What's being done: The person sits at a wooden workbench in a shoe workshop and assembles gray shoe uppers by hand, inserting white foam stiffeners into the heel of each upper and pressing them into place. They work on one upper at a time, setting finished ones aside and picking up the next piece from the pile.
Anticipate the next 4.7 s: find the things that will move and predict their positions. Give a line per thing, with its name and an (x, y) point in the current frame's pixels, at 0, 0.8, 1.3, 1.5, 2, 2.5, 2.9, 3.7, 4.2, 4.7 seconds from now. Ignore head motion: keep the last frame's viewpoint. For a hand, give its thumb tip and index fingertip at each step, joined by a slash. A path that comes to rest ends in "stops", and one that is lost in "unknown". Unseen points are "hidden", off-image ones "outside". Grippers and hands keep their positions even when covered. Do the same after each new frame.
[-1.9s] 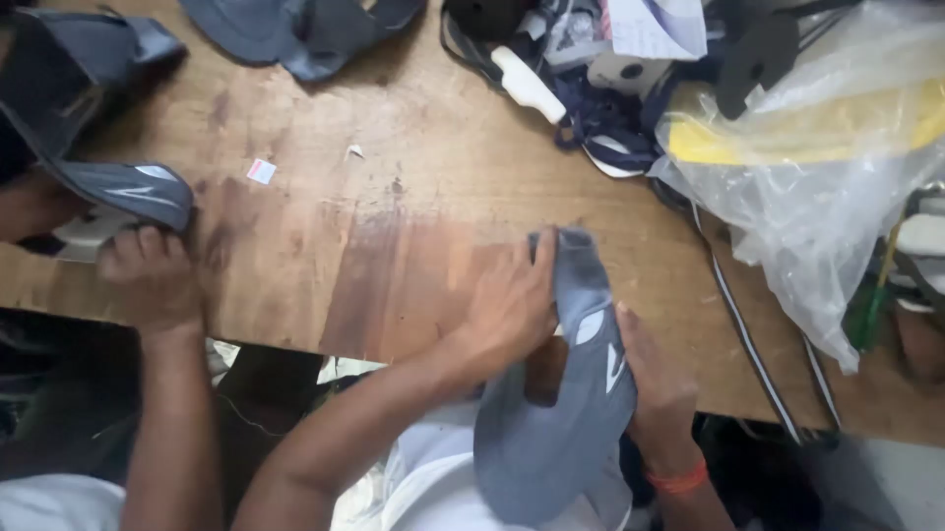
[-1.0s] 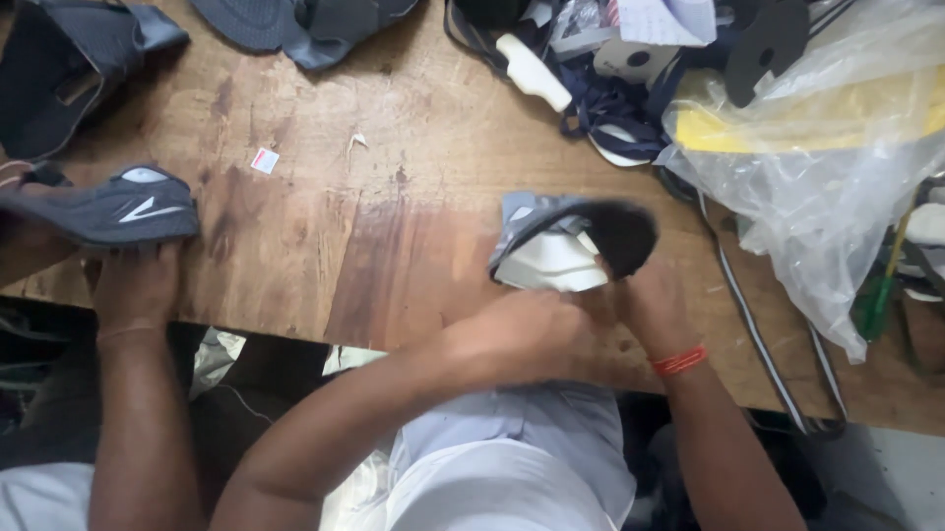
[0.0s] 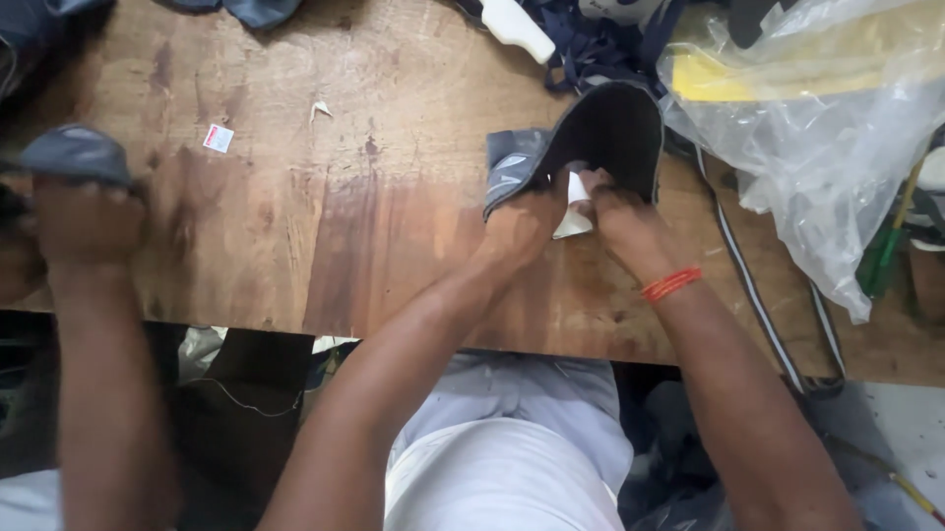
gray shoe upper with white logo: (576, 148) (566, 162) (574, 127) (574, 136) (593, 190) (595, 217) (595, 212) (621, 216) (576, 170) (557, 178)
left hand: (547, 193)/(556, 168) (566, 227)/(560, 188) (563, 225)/(555, 180) (563, 233)/(555, 191) (578, 249)/(573, 205) (573, 245)/(578, 213) (570, 236)/(573, 214) (571, 248)/(570, 248) (529, 221)/(539, 216) (539, 232)/(542, 175)
right hand: (579, 204)/(579, 179) (572, 195)/(575, 202) (575, 182)/(578, 185) (568, 180)/(571, 177) (580, 205)/(575, 219) (579, 234)/(580, 232) (579, 238)/(574, 227) (550, 262)/(549, 234) (571, 252)/(573, 199) (568, 236)/(559, 214)

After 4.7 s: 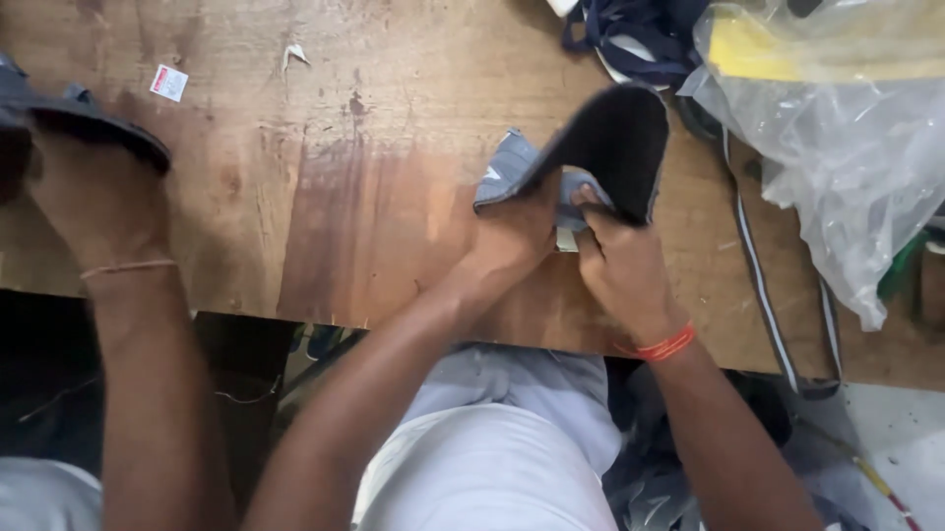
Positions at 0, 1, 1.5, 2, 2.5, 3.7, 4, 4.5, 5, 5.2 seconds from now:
gray shoe upper with white logo: (576, 155) (573, 199) (605, 172) (584, 220) (593, 188) (520, 161) (522, 161) (545, 172) (545, 198) (536, 194)
left hand: (547, 213)/(556, 148) (551, 238)/(565, 204) (573, 214)/(577, 201) (524, 274)/(559, 233) (540, 298)/(553, 264) (507, 178)/(501, 145) (508, 203)/(505, 165) (568, 200)/(574, 164) (569, 208)/(579, 175) (557, 214)/(572, 184)
right hand: (583, 227)/(575, 201) (575, 253)/(574, 214) (594, 238)/(590, 198) (589, 283)/(586, 232) (580, 241)/(584, 215) (548, 214)/(551, 191) (568, 206)/(583, 193) (591, 225)/(590, 214) (588, 230)/(585, 207) (576, 238)/(577, 218)

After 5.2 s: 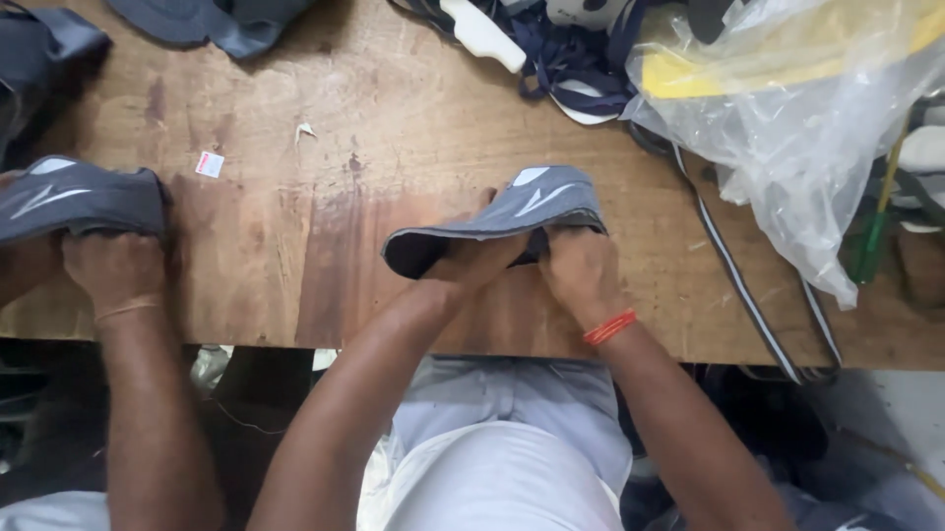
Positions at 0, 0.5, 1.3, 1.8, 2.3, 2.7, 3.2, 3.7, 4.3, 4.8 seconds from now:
gray shoe upper with white logo: (505, 215) (519, 210) (506, 217) (519, 214) (522, 229) (497, 223) (523, 217) (555, 209) stops
left hand: (524, 229)/(534, 202) (531, 208)/(540, 187) (519, 195)/(526, 159) (517, 230)/(520, 194) (526, 277)/(531, 250) (532, 276)/(547, 241) (501, 239)/(501, 215) (496, 232)/(507, 196) (517, 224)/(520, 206) (497, 238)/(509, 215)
right hand: (547, 249)/(547, 232) (559, 239)/(562, 223) (548, 259)/(541, 228) (515, 283)/(532, 235) (512, 244)/(497, 215) (545, 206)/(526, 171) (489, 279)/(464, 247) (537, 226)/(519, 203) (514, 233)/(528, 195) (530, 224)/(536, 183)

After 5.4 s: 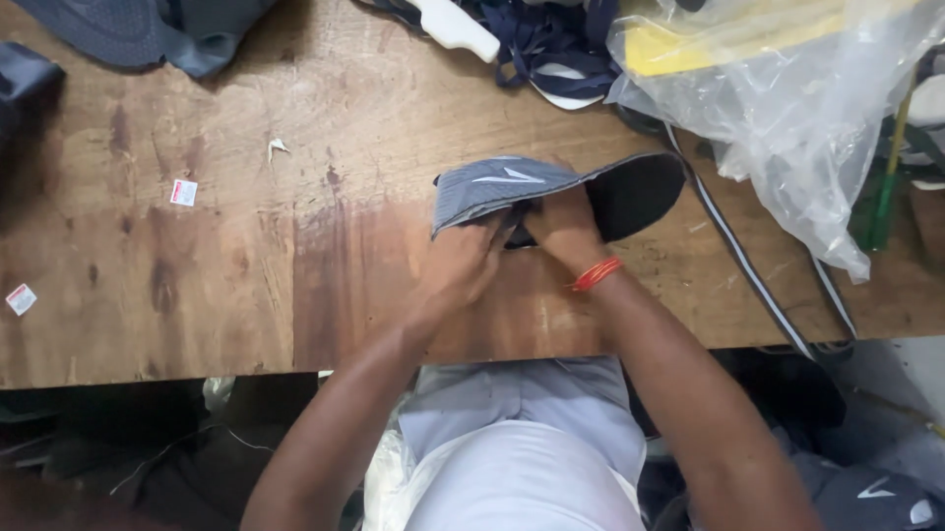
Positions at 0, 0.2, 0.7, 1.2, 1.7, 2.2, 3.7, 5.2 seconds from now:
gray shoe upper with white logo: (549, 192) (553, 189) (558, 200) (550, 200) (559, 197) (529, 202) hidden hidden
gray shoe upper with white logo: (219, 32) (219, 32) hidden hidden hidden hidden outside (503, 386)
left hand: (507, 227)/(512, 198) (509, 227)/(509, 203) (528, 267)/(527, 233) (534, 268)/(518, 225) (535, 271)/(533, 225) (532, 302)/(517, 278) (243, 33)/(238, 20) (449, 221)/(435, 135)
right hand: (530, 199)/(520, 170) (535, 207)/(528, 182) (546, 210)/(540, 193) (548, 218)/(532, 188) (564, 243)/(532, 227) (500, 256)/(494, 231) (502, 319)/(505, 296) (637, 300)/(590, 252)

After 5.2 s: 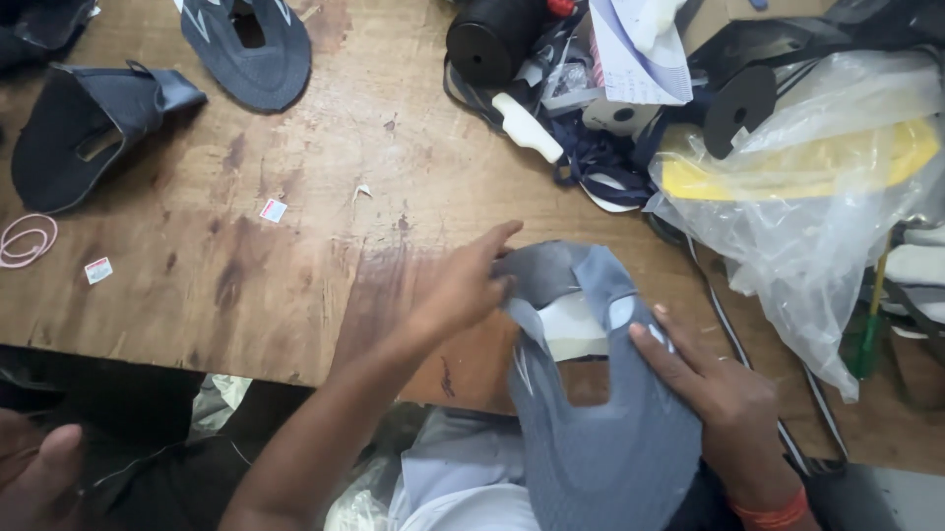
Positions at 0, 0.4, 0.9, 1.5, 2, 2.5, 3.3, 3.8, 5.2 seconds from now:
gray shoe upper with white logo: (598, 383) (592, 407) (544, 278) (566, 229) (585, 255) (588, 241) (592, 240) (589, 270) (548, 227)
left hand: (512, 288)/(517, 222) (556, 266)/(587, 248) (576, 336)/(562, 333) (520, 301)/(523, 298) (537, 300)/(538, 289) (576, 306)/(567, 261) (563, 313)/(550, 270) (577, 288)/(574, 267) (534, 284)/(544, 245)
right hand: (670, 373)/(641, 323) (631, 381)/(594, 329) (620, 310)/(629, 316) (561, 291)/(573, 266) (572, 293)/(581, 272) (572, 270)/(570, 285) (567, 268)/(571, 264) (577, 287)/(571, 281) (574, 292)/(566, 273)

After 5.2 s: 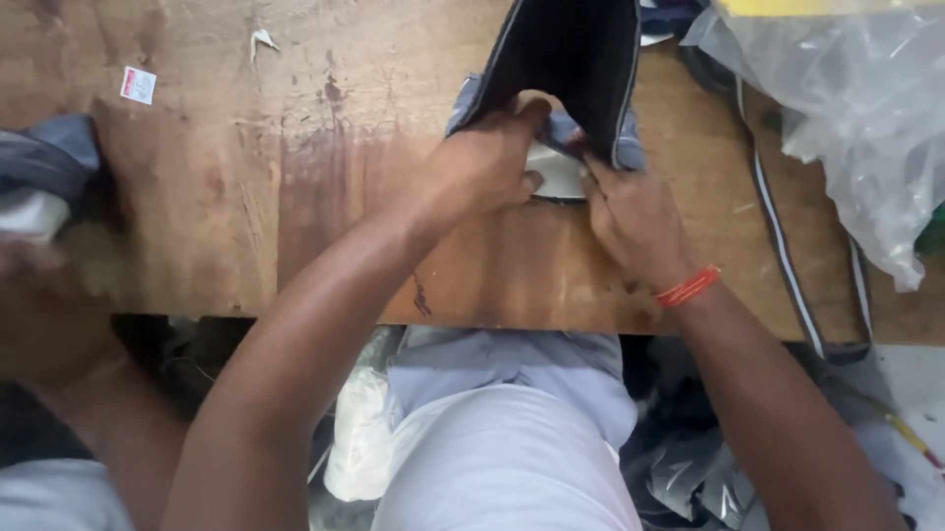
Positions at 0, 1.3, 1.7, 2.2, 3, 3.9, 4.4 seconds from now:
gray shoe upper with white logo: (554, 81) (599, 126) (571, 191) (586, 179) (599, 169) (482, 143) (512, 188)
left hand: (533, 173)/(546, 110) (571, 152)/(561, 154) (546, 182)/(548, 154) (576, 232)/(619, 198) (549, 247)/(555, 222) (523, 181)/(513, 134) (538, 205)/(542, 157)
right hand: (589, 183)/(577, 154) (586, 189)/(579, 135) (590, 207)/(567, 165) (597, 203)/(591, 164) (628, 219)/(622, 195) (540, 170)/(541, 155) (551, 213)/(545, 178)

